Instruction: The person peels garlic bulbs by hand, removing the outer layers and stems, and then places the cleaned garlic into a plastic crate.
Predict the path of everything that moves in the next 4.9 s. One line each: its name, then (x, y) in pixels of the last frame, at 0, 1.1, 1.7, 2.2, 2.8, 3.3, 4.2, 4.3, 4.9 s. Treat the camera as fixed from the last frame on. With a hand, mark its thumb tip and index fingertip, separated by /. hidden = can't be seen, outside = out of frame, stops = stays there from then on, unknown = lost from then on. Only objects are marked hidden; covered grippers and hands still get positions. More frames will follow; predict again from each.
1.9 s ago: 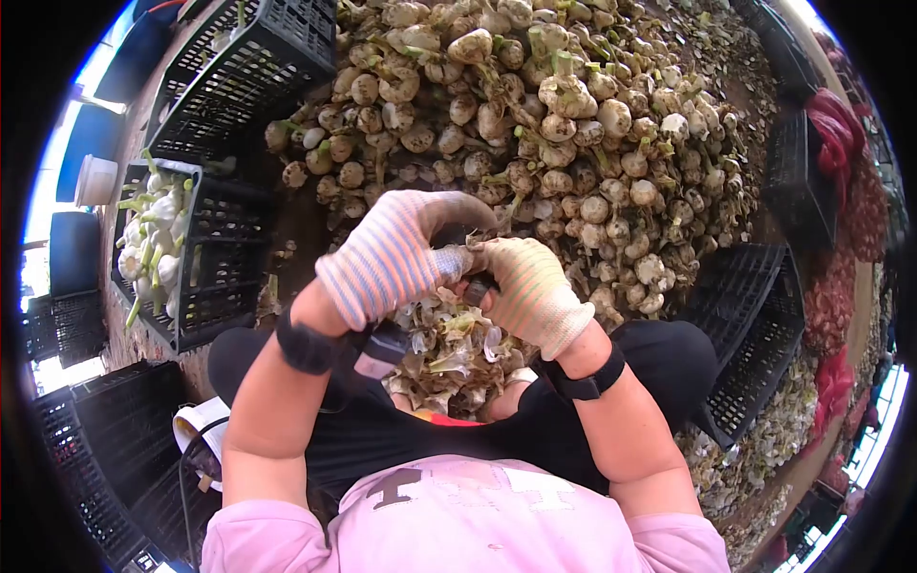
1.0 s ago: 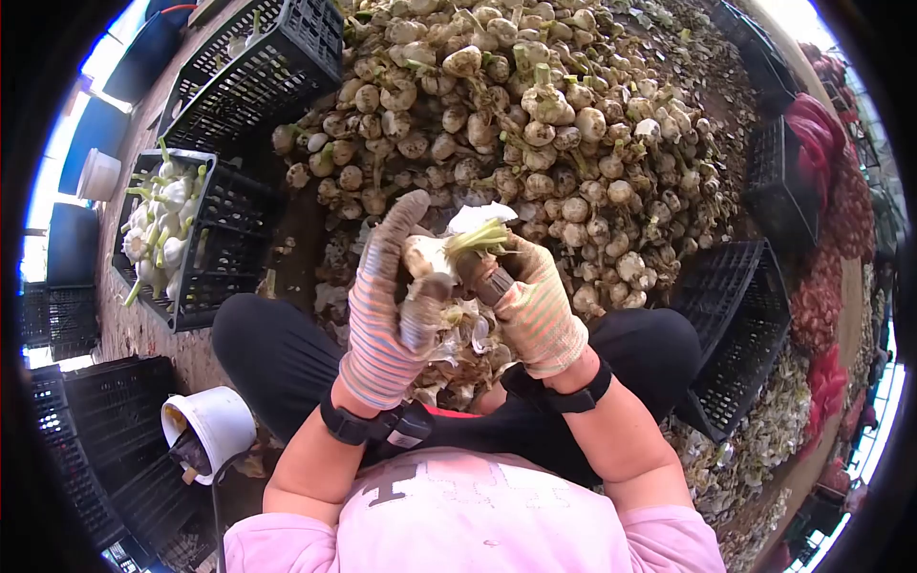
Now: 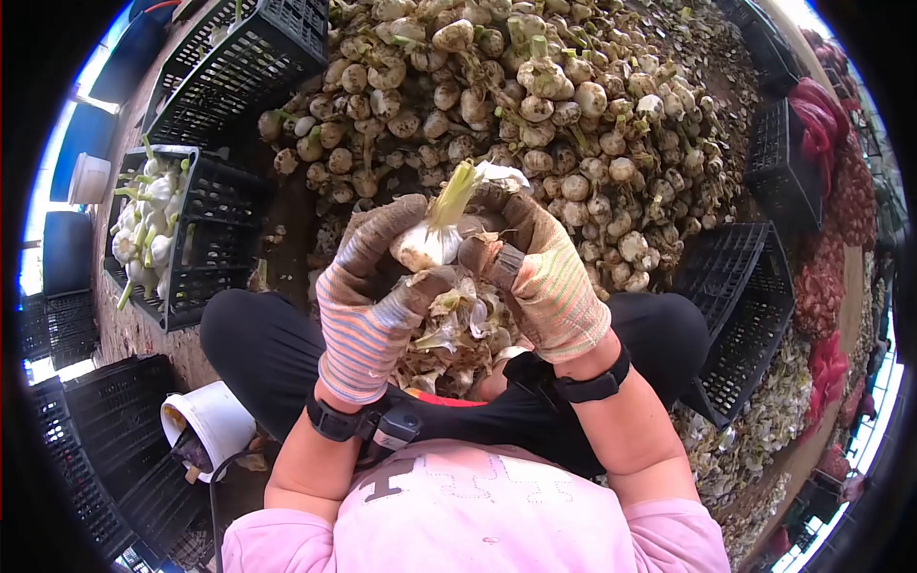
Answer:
garlic bulb with green stem: (426, 245) (426, 252) (427, 259) (424, 251) (428, 263) (396, 263) (442, 268) (442, 272) (442, 278)
bunch of white garlic skin: (500, 178) (502, 174) (482, 184) (480, 185) (479, 197) (479, 206) (510, 186) (504, 190) (507, 200)
left hand: (453, 283)/(420, 212) (449, 281)/(423, 218) (439, 282)/(437, 219) (429, 274)/(433, 215) (448, 303)/(434, 224) (341, 268)/(407, 214) (453, 298)/(440, 238) (445, 300)/(436, 235) (430, 280)/(438, 229)
right hand: (470, 249)/(465, 187) (468, 253)/(462, 191) (475, 272)/(450, 206) (467, 260)/(451, 203) (478, 298)/(450, 254) (498, 266)/(474, 216) (488, 281)/(475, 189) (495, 286)/(470, 194) (519, 281)/(467, 213)

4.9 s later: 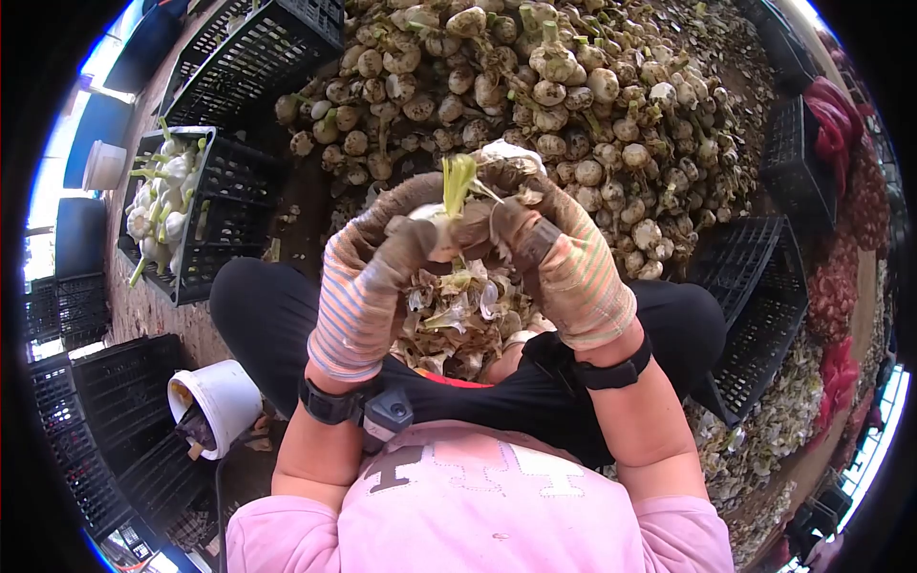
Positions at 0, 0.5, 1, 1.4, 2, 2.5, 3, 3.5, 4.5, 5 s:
garlic bulb with green stem: (444, 232) (456, 246) (448, 256) (448, 257) (430, 247) (447, 247) (441, 244) (459, 242) (409, 241) (424, 250)
bunch of white garlic skin: (509, 155) hidden hidden hidden (492, 160) (524, 155) (533, 151) (521, 155) (485, 162) (470, 184)
left hand: (432, 233)/(443, 189) (470, 274)/(459, 216) (473, 293)/(456, 224) (475, 300)/(454, 226) (406, 243)/(430, 201) (480, 285)/(445, 214) (438, 238)/(442, 201) (456, 246)/(449, 202) (427, 269)/(415, 192) (458, 288)/(432, 203)
right hand: (518, 226)/(472, 173) (488, 278)/(467, 236) (482, 287)/(457, 255) (483, 282)/(454, 250) (519, 253)/(489, 175) (486, 245)/(491, 171) (496, 242)/(493, 168) (497, 270)/(507, 160) (486, 229)/(472, 181) (459, 253)/(454, 208)

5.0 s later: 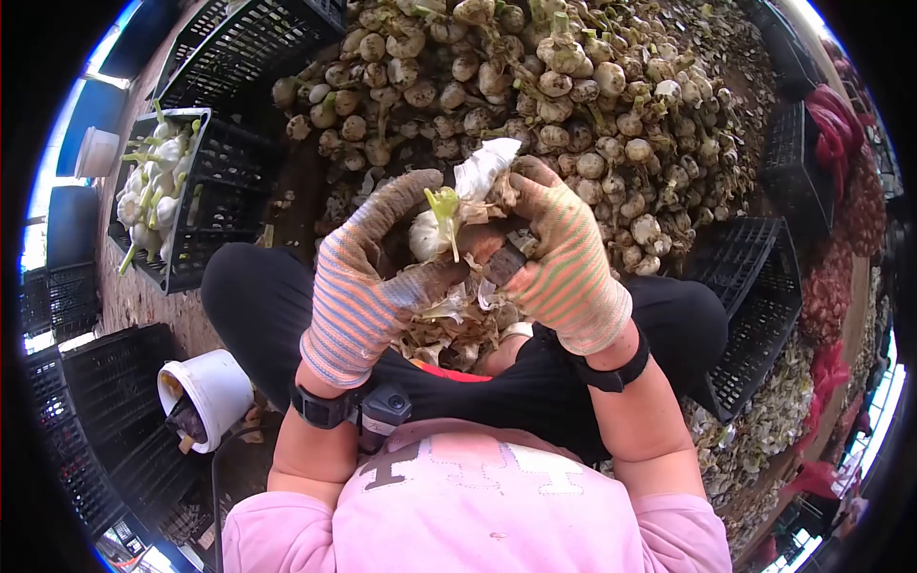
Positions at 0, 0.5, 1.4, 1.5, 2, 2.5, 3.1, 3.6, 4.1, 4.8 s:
garlic bulb with green stem: (434, 236) (427, 247) (458, 231) (456, 230) (467, 241) (471, 247) (480, 239) (461, 254) (433, 240) (521, 352)
bunch of white garlic skin: (486, 169) (460, 215) (517, 162) (516, 167) (519, 156) (479, 185) (506, 177) (493, 182) (553, 145) (573, 300)
left hand: (470, 277)/(442, 187) (439, 268)/(433, 164) (468, 252)/(473, 211) (473, 256)/(472, 215) (466, 254)/(461, 209) (457, 262)/(459, 222) (464, 265)/(446, 215) (446, 272)/(447, 217) (446, 255)/(435, 208) (503, 330)/(508, 299)
right hand: (472, 241)/(468, 193) (459, 274)/(453, 200) (479, 237)/(491, 179) (488, 234)/(487, 187) (473, 247)/(497, 178) (489, 266)/(478, 225) (503, 242)/(491, 187) (530, 258)/(488, 174) (567, 205)/(521, 179) (591, 305)/(485, 319)

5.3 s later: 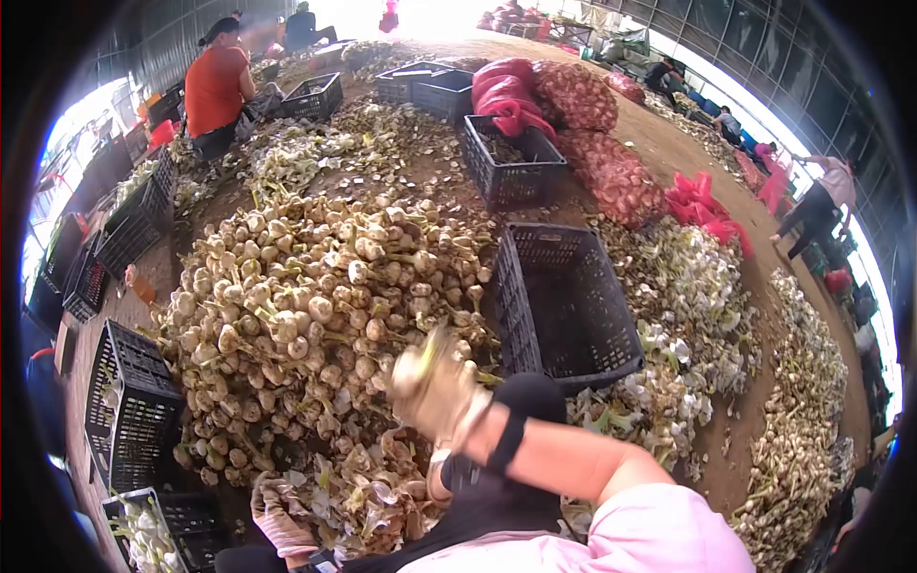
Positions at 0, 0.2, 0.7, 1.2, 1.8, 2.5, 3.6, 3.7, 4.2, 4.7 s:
garlic bulb with green stem: (413, 375) (489, 118) hidden hidden hidden hidden hidden hidden hidden hidden
dirty unpeeled garlic bulb: hidden hidden hidden (432, 406) (432, 406) (432, 406) (434, 401) (416, 407) (341, 465) (324, 498)
left hand: (263, 481)/(265, 473) (281, 469)/(277, 458) (319, 458)/(315, 436) (328, 547)/(322, 515) (382, 567)/(369, 558) (304, 452)/(283, 437) (434, 410)/(434, 399) (419, 410)/(418, 398) (375, 474)/(320, 425) (351, 507)/(301, 465)
right hand: (448, 318)/(409, 339) (481, 176)/(459, 184) (340, 441)/(329, 422) (335, 538)/(294, 523) outside (424, 353)/(384, 356) (413, 359)/(422, 315) (424, 386)/(420, 342) (354, 447)/(351, 437) (338, 478)/(328, 460)

